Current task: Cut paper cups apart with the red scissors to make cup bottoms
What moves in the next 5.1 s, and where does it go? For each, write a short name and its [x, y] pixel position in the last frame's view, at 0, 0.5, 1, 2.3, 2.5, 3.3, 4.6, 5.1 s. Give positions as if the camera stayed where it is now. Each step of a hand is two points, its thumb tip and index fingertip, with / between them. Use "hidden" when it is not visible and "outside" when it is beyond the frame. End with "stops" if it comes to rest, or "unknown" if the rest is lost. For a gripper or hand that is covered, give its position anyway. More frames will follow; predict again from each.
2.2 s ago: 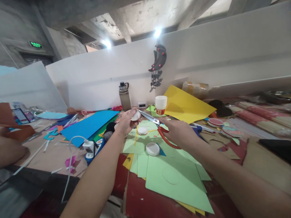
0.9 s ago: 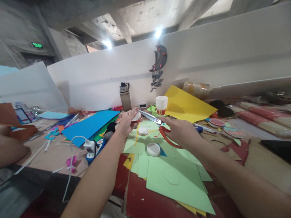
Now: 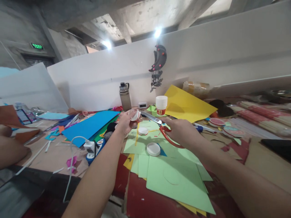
red-handled scissors: [161, 124] [161, 125] [161, 126] [171, 114] [174, 114] [169, 114] [164, 125] [162, 129]
white paper cup bottom: [135, 116] [139, 115] [137, 117] [154, 118] [156, 122] [158, 126] [144, 116] [142, 116]
left hand: [137, 110]/[138, 112] [141, 113]/[141, 110] [141, 114]/[140, 113] [160, 121]/[155, 118] [157, 118]/[157, 117] [153, 117]/[157, 117] [140, 111]/[144, 109] [139, 111]/[142, 107]

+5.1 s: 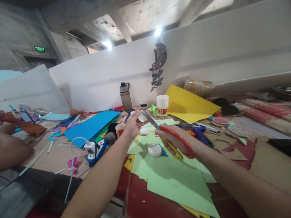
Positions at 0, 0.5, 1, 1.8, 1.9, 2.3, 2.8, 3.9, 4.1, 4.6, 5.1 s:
red-handled scissors: [162, 130] [164, 127] [163, 129] [163, 134] [163, 134] [164, 136] [163, 135] [162, 129] stops
white paper cup bottom: [143, 116] [143, 116] [143, 116] [140, 116] [140, 116] [140, 116] [137, 114] [141, 118] [140, 118] [142, 118] [143, 117]
right hand: [154, 131]/[163, 139] [156, 129]/[164, 136] [155, 130]/[164, 138] [162, 135]/[166, 135] [162, 135]/[166, 135] [166, 138]/[167, 137] [167, 138]/[166, 136] [152, 127]/[159, 134] [152, 128]/[160, 136] stops

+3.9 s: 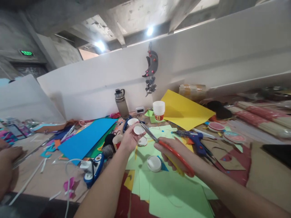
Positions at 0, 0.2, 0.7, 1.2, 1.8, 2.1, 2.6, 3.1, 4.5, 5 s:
left hand: [135, 125]/[138, 121] [135, 124]/[139, 121] [138, 125]/[141, 122] [140, 126]/[143, 122] [141, 127]/[144, 122] [141, 127]/[143, 122] [141, 127]/[144, 122] [132, 123]/[135, 120] [138, 132]/[136, 120] [137, 128]/[139, 122]

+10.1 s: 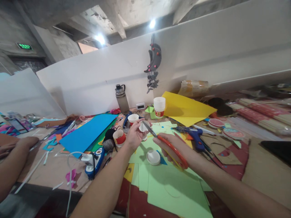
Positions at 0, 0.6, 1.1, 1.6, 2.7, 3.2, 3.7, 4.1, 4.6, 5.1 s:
right hand: [151, 140]/[158, 144] [151, 140]/[157, 145] [148, 144]/[153, 145] [149, 143]/[154, 146] [150, 143]/[153, 146] [153, 137]/[162, 150] [153, 136]/[160, 148] [155, 136]/[160, 148] [154, 137]/[161, 147] [153, 137]/[161, 148]

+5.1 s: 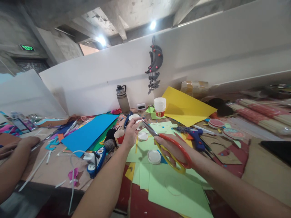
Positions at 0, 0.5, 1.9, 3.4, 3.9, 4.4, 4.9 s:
red-handled scissors: [161, 139] [158, 139] [158, 140] [159, 140] [158, 139] [165, 128] [167, 129]
white paper cup bottom: [140, 125] [139, 124] [138, 123] [140, 124] [136, 123] [152, 135] [156, 139]
left hand: [139, 123]/[142, 119] [138, 122]/[141, 118] [138, 121]/[140, 117] [141, 122]/[143, 118] [136, 120]/[138, 118] [158, 132]/[156, 133] [160, 136]/[159, 137]
right hand: [154, 137]/[162, 147] [152, 140]/[157, 147] [151, 143]/[157, 147] [150, 141]/[158, 147] [153, 143]/[156, 143] [160, 132]/[162, 121] [160, 133]/[162, 123]

